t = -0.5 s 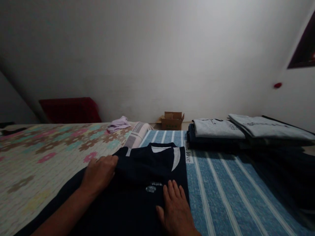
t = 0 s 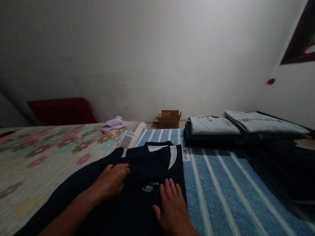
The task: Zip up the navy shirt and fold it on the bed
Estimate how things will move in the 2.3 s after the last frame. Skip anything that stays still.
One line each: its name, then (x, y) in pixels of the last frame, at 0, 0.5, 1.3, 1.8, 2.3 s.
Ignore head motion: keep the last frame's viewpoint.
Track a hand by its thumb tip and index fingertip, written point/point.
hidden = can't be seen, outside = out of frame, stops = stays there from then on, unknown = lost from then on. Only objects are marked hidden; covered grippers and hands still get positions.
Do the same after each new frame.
navy long-sleeved shirt: (133, 194) (135, 193) (133, 198) (131, 207) (125, 212)
left hand: (119, 182)/(131, 175) (180, 160)/(175, 152) (153, 164)/(152, 156) (113, 190)/(115, 171) (103, 176)/(109, 173)

